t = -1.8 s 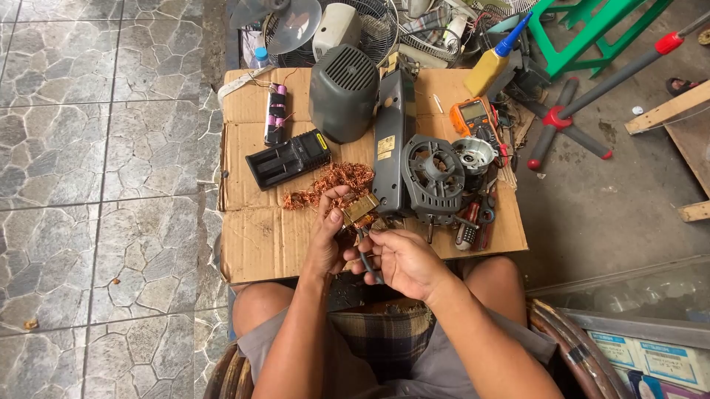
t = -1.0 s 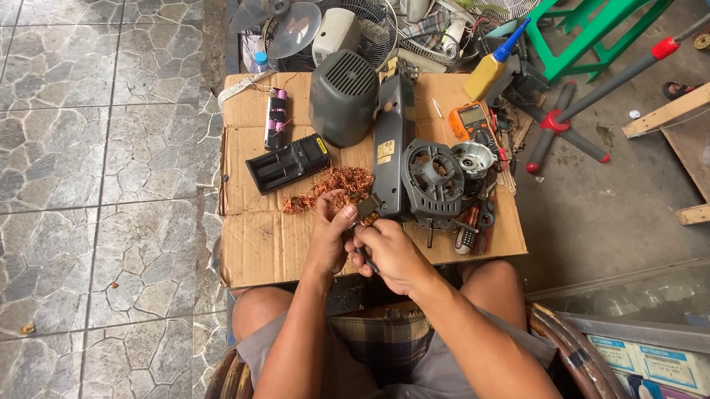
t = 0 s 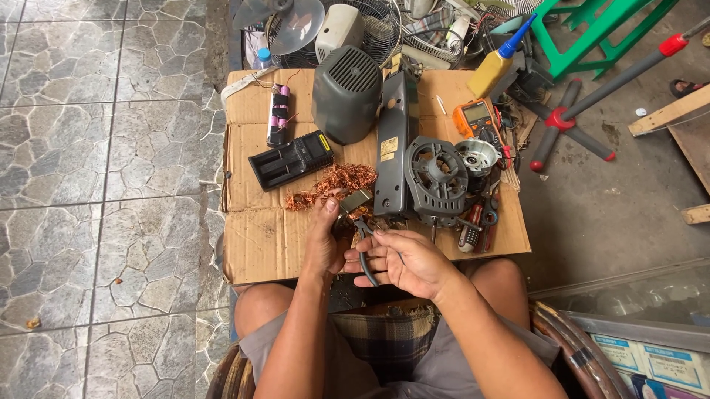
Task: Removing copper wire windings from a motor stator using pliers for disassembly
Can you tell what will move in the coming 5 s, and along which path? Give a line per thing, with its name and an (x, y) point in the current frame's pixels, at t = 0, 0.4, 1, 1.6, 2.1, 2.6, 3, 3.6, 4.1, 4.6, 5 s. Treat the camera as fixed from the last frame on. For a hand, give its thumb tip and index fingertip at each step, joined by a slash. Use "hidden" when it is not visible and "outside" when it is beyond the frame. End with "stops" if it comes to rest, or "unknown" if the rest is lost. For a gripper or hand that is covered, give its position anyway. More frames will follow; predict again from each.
motor stator with copper windings: (354, 206) (353, 208) (322, 200) (321, 199) (329, 201) (336, 204) (342, 203) (347, 201) (363, 205) (364, 210) (355, 208)
left hand: (334, 198)/(338, 189) (333, 200)/(341, 193) (288, 197)/(317, 183) (281, 193)/(321, 181) (291, 192)/(332, 184) (300, 195)/(347, 194) (311, 205)/(353, 195) (320, 196)/(346, 192) (356, 209)/(342, 189) (357, 214)/(339, 189) (324, 204)/(345, 188)
right hand: (374, 231)/(358, 247) (360, 234)/(352, 253) (382, 227)/(366, 238) (380, 248)/(357, 257) (382, 251)/(365, 259) (377, 247)/(363, 251) (373, 242)/(373, 256) (366, 251)/(364, 268) (373, 238)/(372, 260) (359, 242)/(366, 259) (374, 252)/(357, 264)

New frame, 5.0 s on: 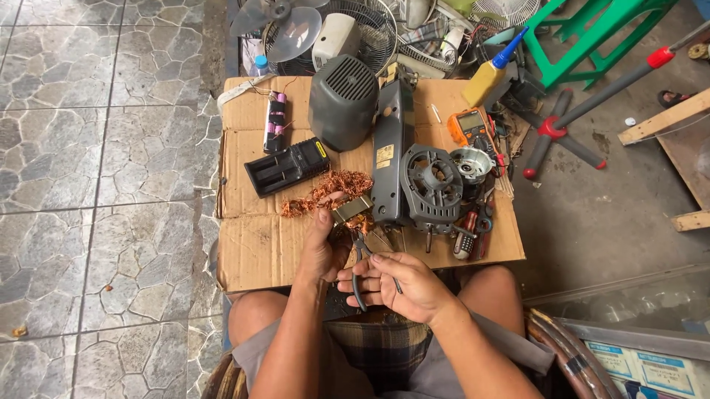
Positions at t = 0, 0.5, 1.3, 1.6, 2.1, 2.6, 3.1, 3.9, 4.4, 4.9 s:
motor stator with copper windings: (352, 214) (360, 217) (360, 212) (361, 212) (357, 216) (368, 221) (364, 216) (349, 211) (350, 210) (362, 214)
black-handled pliers: (365, 265) (367, 260) (358, 242) (360, 254) (368, 261) (364, 242) (361, 259) (364, 271) (367, 266) (366, 247)
left hand: (321, 210)/(342, 194) (340, 211)/(345, 185) (351, 214)/(339, 198) (346, 217)/(343, 197) (341, 217)/(343, 194) (359, 227)/(350, 199) (346, 223)/(345, 200) (324, 207)/(339, 206) (326, 208)/(340, 201) (354, 225)/(337, 195)
right hand: (371, 258)/(354, 270) (372, 249)/(357, 261) (360, 253)/(366, 257) (360, 236)/(361, 251) (376, 250)/(359, 264) (361, 244)/(360, 264) (361, 232)/(358, 247) (373, 263)/(358, 277) (377, 254)/(367, 269) (370, 260)/(365, 282)

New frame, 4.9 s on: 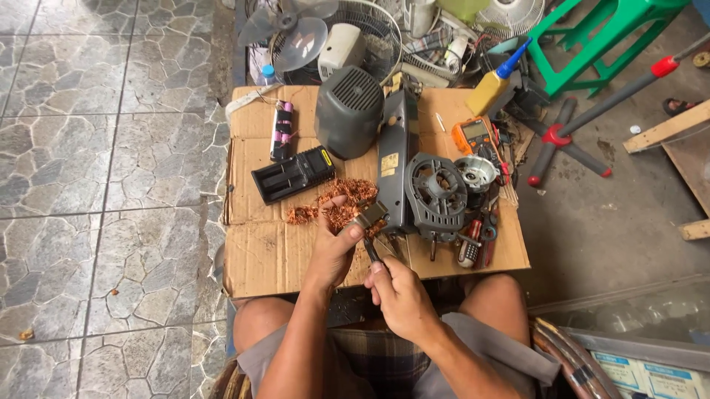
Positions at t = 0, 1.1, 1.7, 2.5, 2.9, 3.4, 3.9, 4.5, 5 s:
motor stator with copper windings: (368, 219) (370, 219) (359, 216) (372, 221) (368, 218) (371, 219) (353, 216) stops
black-handled pliers: (372, 252) (381, 259) (389, 265) (376, 258) (363, 248) (375, 260) (372, 274) (370, 273) (370, 268)
left hand: (361, 230)/(344, 200) (359, 221)/(357, 215) (337, 210)/(354, 206) (359, 231)/(355, 201) (362, 227)/(350, 205) (359, 225)/(354, 204) (327, 213)/(353, 207) (316, 213)/(359, 226) (317, 201)/(357, 204)
right hand: (375, 265)/(370, 287) (380, 245)/(376, 265) (389, 269)/(376, 275) (387, 250)/(376, 262) (362, 258)/(368, 268) (378, 241)/(374, 254) (382, 267)/(360, 271) (382, 261)/(363, 267) (378, 263)/(365, 276)

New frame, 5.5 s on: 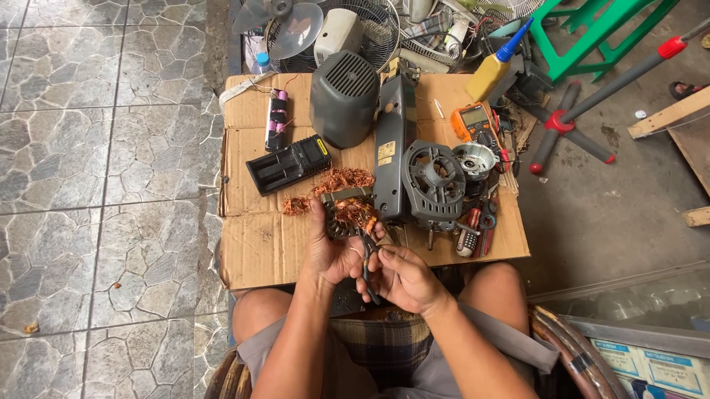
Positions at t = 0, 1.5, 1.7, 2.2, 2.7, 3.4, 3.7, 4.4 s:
motor stator with copper windings: (347, 207) (366, 207) (345, 204) (358, 210) (365, 218) (370, 212) (360, 209) (363, 213)
black-handled pliers: (369, 262) (372, 257) (365, 258) (369, 259) (364, 240) (371, 254) (373, 255) (355, 254)
left hand: (313, 208)/(374, 219) (358, 220)/(346, 189) (318, 206)/(347, 201) (338, 213)/(351, 212) (355, 229)/(346, 193) (355, 212)/(356, 202) (343, 212)/(347, 188) (335, 210)/(335, 200)
right hand: (381, 253)/(369, 269) (371, 242)/(366, 259) (375, 249)/(357, 263) (377, 247)/(359, 258) (366, 248)/(371, 261) (372, 238)/(363, 252) (382, 248)/(364, 259) (363, 229)/(351, 238)

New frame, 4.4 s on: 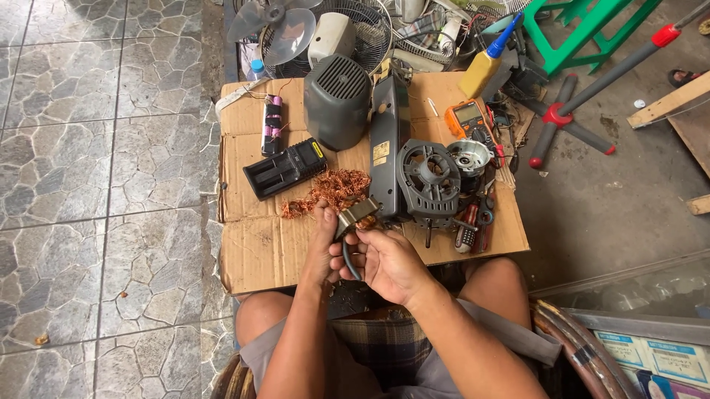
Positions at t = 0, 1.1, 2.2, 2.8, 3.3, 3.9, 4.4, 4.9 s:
motor stator with copper windings: (357, 215) (334, 210) (348, 217) (365, 201) (360, 198) (336, 205) (301, 206) (288, 205)
black-handled pliers: (349, 256) (373, 264) (359, 201) (381, 169) (385, 169) (352, 186) (354, 277) (344, 252)
left hand: (329, 212)/(329, 203) (302, 207)/(302, 180) (328, 202)/(319, 183) (314, 203)/(316, 182) (328, 213)/(329, 186) (304, 209)/(332, 190) (261, 206)/(306, 200) (250, 205)/(295, 198)
right hand: (357, 231)/(345, 240) (384, 262)/(377, 274) (358, 214)/(372, 218) (373, 195)/(390, 199) (375, 194)/(387, 198) (350, 212)/(363, 215) (362, 289)/(362, 290) (363, 258)/(361, 267)

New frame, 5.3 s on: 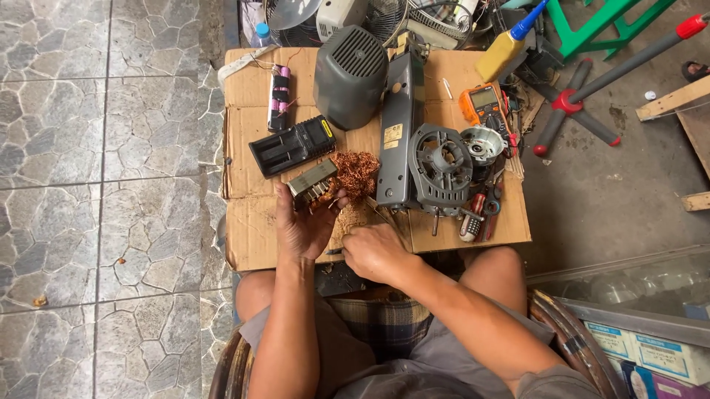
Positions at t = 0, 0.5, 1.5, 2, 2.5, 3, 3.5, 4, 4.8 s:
motor stator with copper windings: (314, 185) (312, 185) (350, 178) (340, 175) (331, 175) (350, 177) (349, 176) (360, 181) (369, 179)
black-handled pliers: (338, 250) (338, 240) (359, 235) stops
metal tweezers: (388, 222) (388, 222) (388, 221) (385, 233) (382, 235) (381, 221) (375, 207) (377, 207) (372, 202)
left hand: (274, 182)/(314, 174) (274, 183)/(314, 173) (316, 173)/(345, 160) (302, 173)/(362, 159) (293, 163)/(343, 157) (321, 167)/(355, 161) (319, 170)/(363, 163) (337, 176)/(362, 168) (348, 177)/(358, 166)
right hand: (349, 252)/(350, 254) (346, 248)/(359, 252) (400, 240)/(398, 224) (399, 258)/(393, 241) (393, 262)/(380, 248) (387, 238)/(376, 234) (376, 218)/(368, 212) (375, 214)/(368, 209) (373, 212)/(369, 211)

